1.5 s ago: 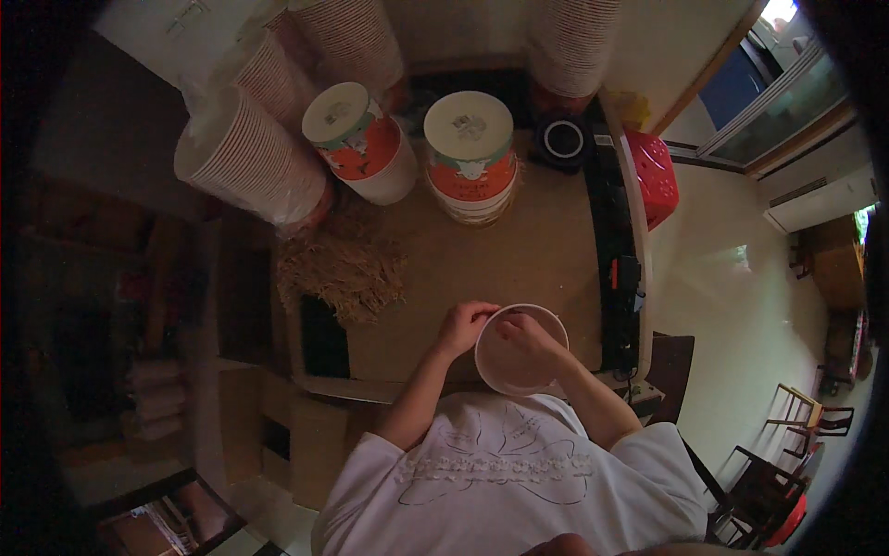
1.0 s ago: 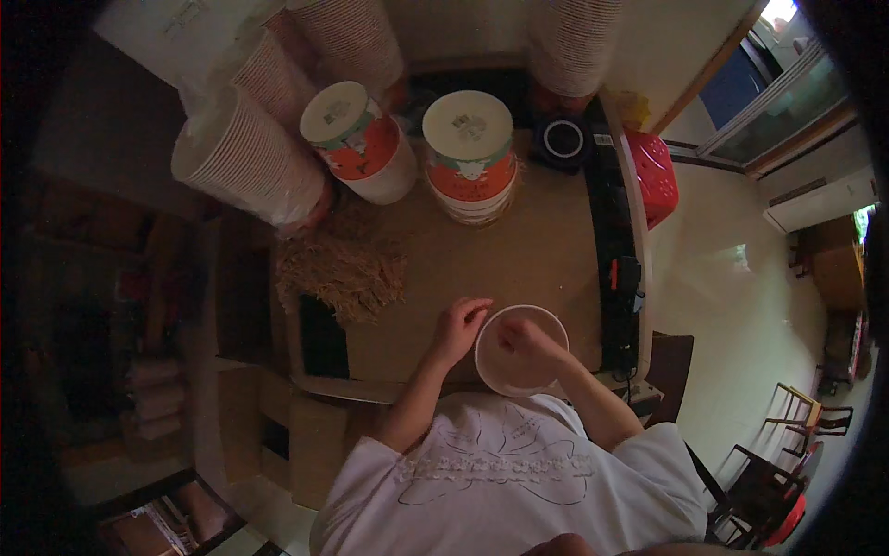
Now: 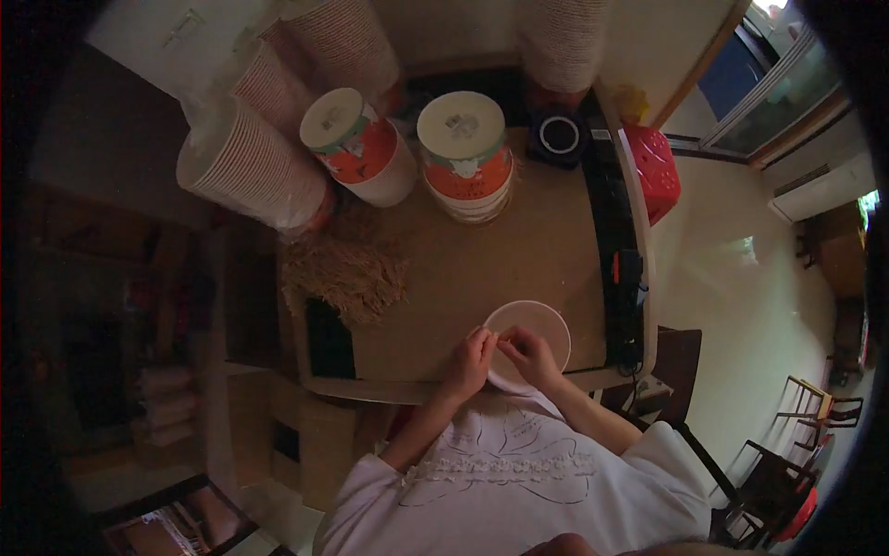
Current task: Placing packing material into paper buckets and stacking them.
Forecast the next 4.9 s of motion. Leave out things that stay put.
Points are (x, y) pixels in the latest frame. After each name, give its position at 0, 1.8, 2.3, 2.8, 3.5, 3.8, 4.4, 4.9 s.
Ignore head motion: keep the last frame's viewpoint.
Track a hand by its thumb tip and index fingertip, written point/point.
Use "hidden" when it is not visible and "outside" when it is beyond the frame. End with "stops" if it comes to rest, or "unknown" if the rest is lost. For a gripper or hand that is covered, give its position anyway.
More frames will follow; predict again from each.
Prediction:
left hand: (493, 339)/(492, 341) (487, 318)/(498, 305) (485, 318)/(496, 308) (492, 318)/(499, 309) (504, 315)/(508, 310) (496, 304)/(504, 300) (512, 308)/(515, 303) (512, 299)/(510, 295)
right hand: (501, 346)/(504, 346) (506, 320)/(501, 317) (506, 319)/(500, 317) (509, 320)/(503, 317) (522, 317)/(519, 316) (524, 321)/(519, 321) (525, 324)/(520, 323) (513, 289)/(513, 288)

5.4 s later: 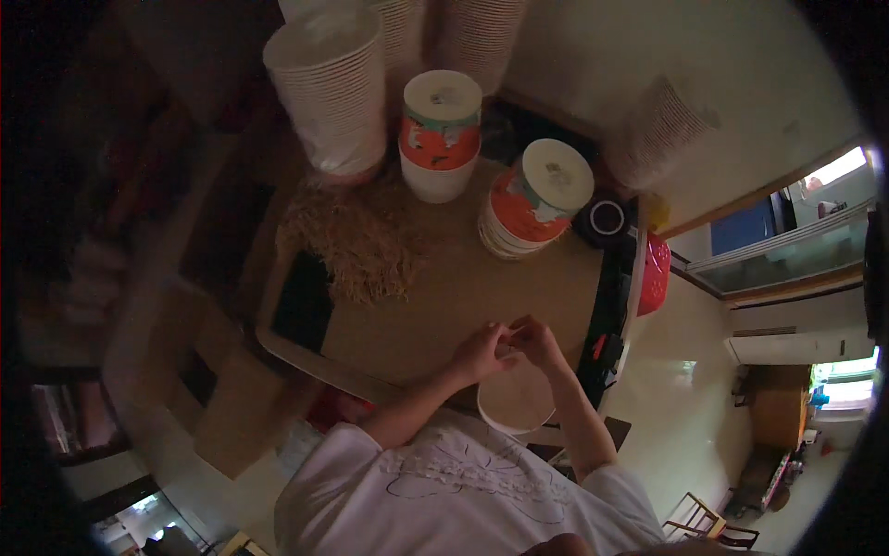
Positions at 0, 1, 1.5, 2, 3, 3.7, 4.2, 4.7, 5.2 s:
piece of brown twine: (510, 334) (503, 345) (499, 350) (506, 346) (502, 345) (505, 349) (496, 359) hidden hidden
left hand: (511, 353)/(505, 341) (523, 367)/(526, 376) (492, 349)/(495, 341) (503, 352)/(503, 342) (494, 354)/(501, 342) (502, 348)/(500, 345) (482, 347)/(488, 338) (488, 342)/(490, 332) (500, 345)/(502, 339)
right hand: (510, 342)/(514, 331) (510, 346)/(509, 333) (507, 350)/(505, 346) (513, 341)/(512, 340) (516, 343)/(512, 345) (516, 345)/(511, 347) (515, 362)/(512, 362) (531, 372)/(535, 363) (540, 339)/(542, 338)

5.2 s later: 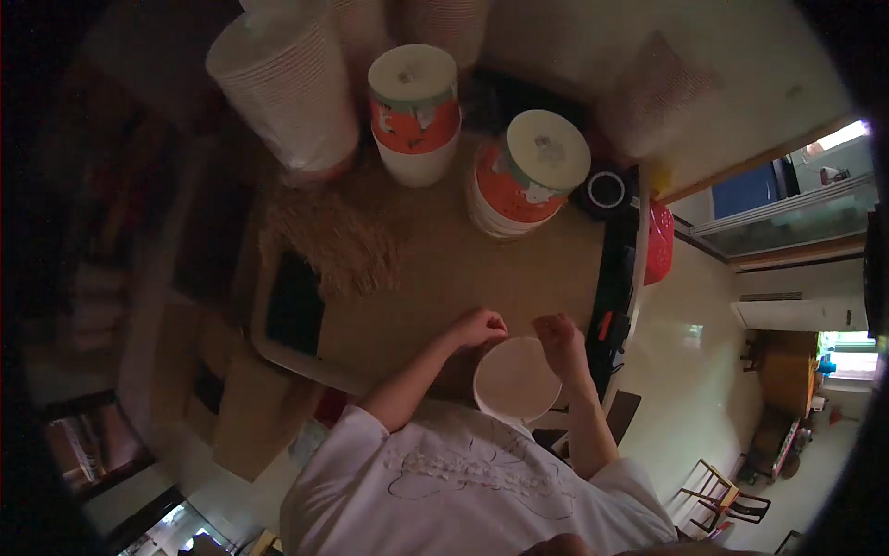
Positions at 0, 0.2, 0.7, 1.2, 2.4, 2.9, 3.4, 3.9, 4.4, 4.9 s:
paper bucket with white interior: (517, 379) (516, 378) (518, 378) (517, 377) (513, 380) (466, 350) (492, 373) stops
left hand: (502, 332)/(503, 325) (503, 335)/(500, 331) (500, 334)/(502, 328) (504, 335)/(512, 327) (511, 364)/(508, 349) (494, 341)/(496, 335) (492, 330)/(493, 324) (496, 318)/(500, 320) (492, 326)/(490, 325) (491, 322)/(494, 308)
right hand: (541, 325)/(544, 324) (540, 341)/(533, 346) (519, 352)/(509, 357) (509, 353)/(500, 358) (516, 329)/(516, 327) (518, 331)/(516, 328) (502, 324)/(504, 318) stops

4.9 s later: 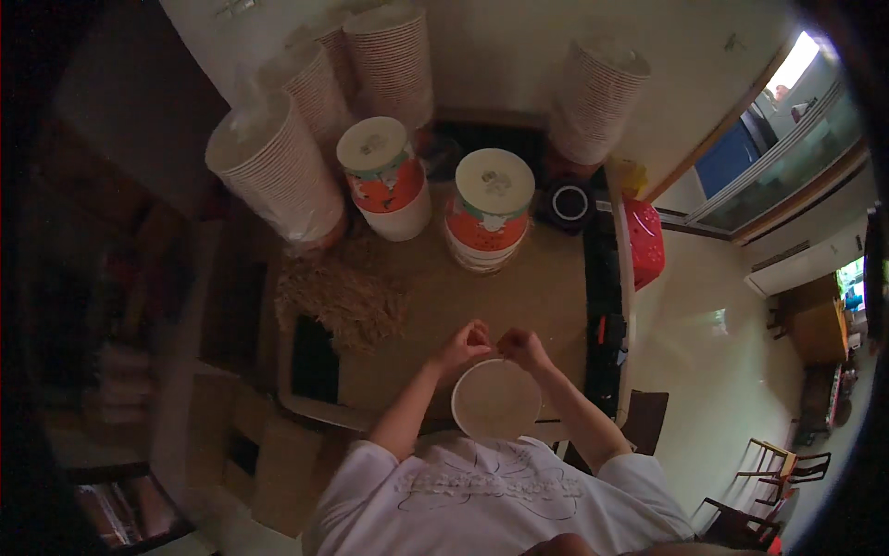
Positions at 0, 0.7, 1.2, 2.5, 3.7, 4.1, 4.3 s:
left hand: (488, 349)/(488, 335) (502, 353)/(503, 349) (495, 353)/(489, 355) (495, 376)/(492, 377) (477, 382)/(481, 381) (482, 378)/(485, 372) (492, 381)/(491, 374)

